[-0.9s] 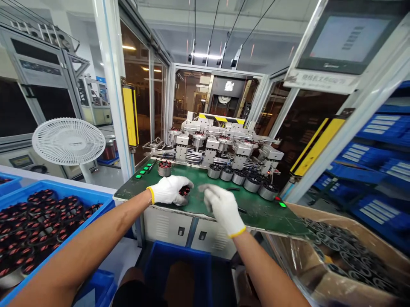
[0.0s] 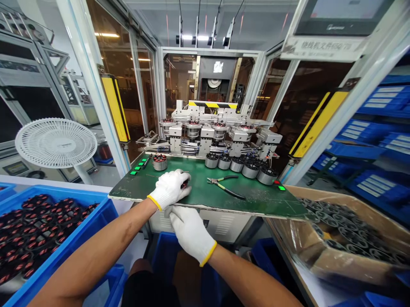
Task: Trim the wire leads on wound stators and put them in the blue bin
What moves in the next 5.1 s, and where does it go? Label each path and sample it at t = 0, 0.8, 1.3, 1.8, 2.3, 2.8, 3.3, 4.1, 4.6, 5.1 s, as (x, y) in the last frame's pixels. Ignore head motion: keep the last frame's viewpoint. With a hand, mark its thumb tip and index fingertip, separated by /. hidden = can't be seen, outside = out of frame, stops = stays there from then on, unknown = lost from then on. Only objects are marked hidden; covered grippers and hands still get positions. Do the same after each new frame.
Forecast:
left hand: (190, 188)/(188, 181) (183, 202)/(191, 200) (171, 207)/(185, 200) (195, 168)/(201, 168) (184, 194)/(186, 190) (183, 194)/(188, 190) (186, 190)/(192, 188) (186, 197)/(185, 171) (187, 194)/(184, 175) (187, 196)/(185, 176)
right hand: (173, 213)/(167, 217) (209, 190)/(202, 187) (201, 182)/(199, 182) (192, 203)/(192, 202) (190, 213)/(189, 209) (203, 188)/(199, 187) (209, 189)/(201, 188) (218, 191)/(214, 178) (193, 189)/(193, 180) (196, 185)/(192, 194)

